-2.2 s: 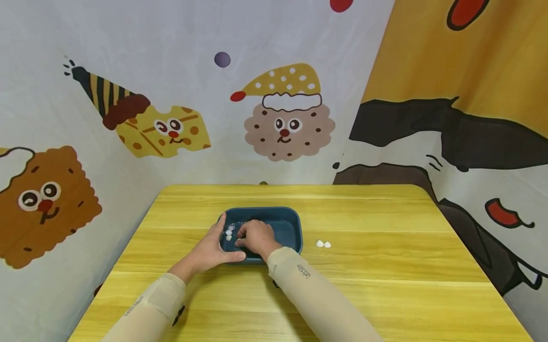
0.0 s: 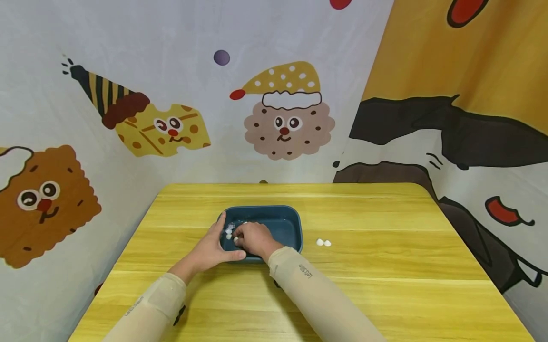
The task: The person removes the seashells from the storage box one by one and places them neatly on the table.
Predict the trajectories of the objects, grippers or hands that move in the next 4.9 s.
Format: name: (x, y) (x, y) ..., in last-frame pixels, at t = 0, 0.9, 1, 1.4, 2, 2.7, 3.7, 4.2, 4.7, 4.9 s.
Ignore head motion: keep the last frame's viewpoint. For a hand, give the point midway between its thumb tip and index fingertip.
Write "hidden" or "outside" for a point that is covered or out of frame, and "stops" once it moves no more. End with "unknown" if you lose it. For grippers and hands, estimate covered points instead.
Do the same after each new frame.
small white seashell: (236, 239) (235, 238) (234, 239) (240, 227) (351, 222) (343, 244) (339, 244) (334, 244) stops
right hand: (234, 240) (232, 241) (232, 241) (240, 229) (350, 222) (344, 247) (341, 246) (337, 245) (340, 231) (340, 218)

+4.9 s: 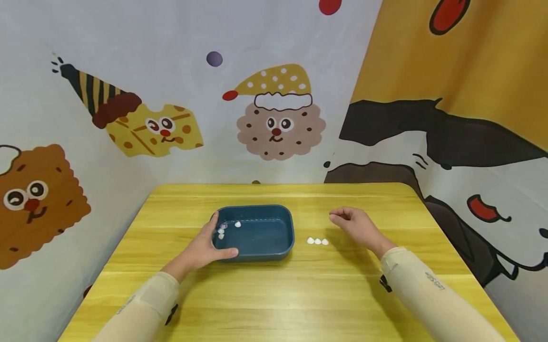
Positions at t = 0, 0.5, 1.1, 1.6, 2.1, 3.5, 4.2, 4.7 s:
small white seashell: (237, 224) (237, 224) (238, 226) (238, 227) (237, 229) (235, 233) stops
right hand: (331, 217) (251, 217) (233, 231) (237, 228) (237, 230) (234, 234) stops

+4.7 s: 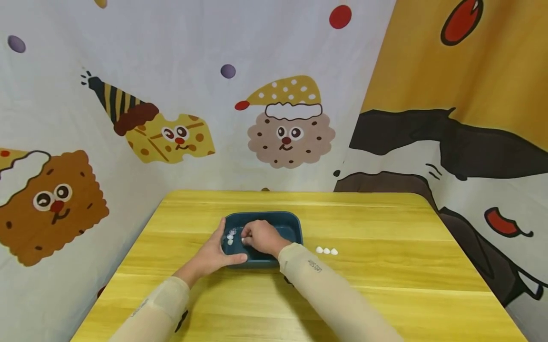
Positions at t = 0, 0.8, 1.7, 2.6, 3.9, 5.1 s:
small white seashell: (244, 240) (344, 239) (343, 254) (345, 254) (341, 252) hidden
right hand: (242, 240) (345, 239) (347, 256) (346, 256) (342, 253) (239, 224)

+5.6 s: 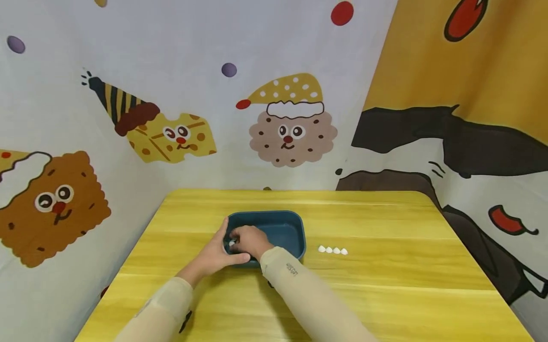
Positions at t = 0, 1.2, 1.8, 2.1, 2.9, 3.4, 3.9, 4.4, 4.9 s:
small white seashell: hidden hidden hidden hidden (302, 225) (369, 240) (359, 255) (356, 255) (354, 253)
right hand: (230, 243) (235, 238) (238, 237) (238, 238) (300, 223) (370, 239) (360, 255) stops

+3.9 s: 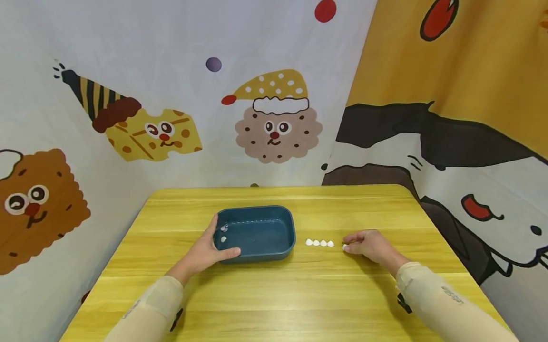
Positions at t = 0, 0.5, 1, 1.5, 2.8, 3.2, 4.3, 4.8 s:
right hand: (346, 247) (345, 249) (342, 248) (340, 246) (339, 246) (339, 246) (307, 211) (232, 224)

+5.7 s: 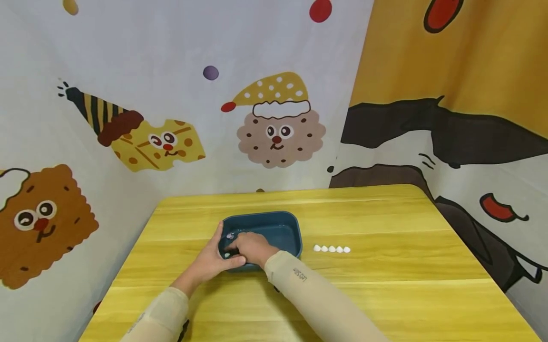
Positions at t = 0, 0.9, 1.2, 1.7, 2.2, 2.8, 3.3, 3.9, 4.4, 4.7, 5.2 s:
small white seashell: (227, 256) hidden hidden hidden hidden hidden hidden (242, 252) (243, 252) (244, 252) (323, 227)
right hand: (227, 257) (239, 241) (239, 243) (239, 247) (238, 246) (236, 245) (238, 250) (240, 254) (241, 253) (244, 253) (323, 228)

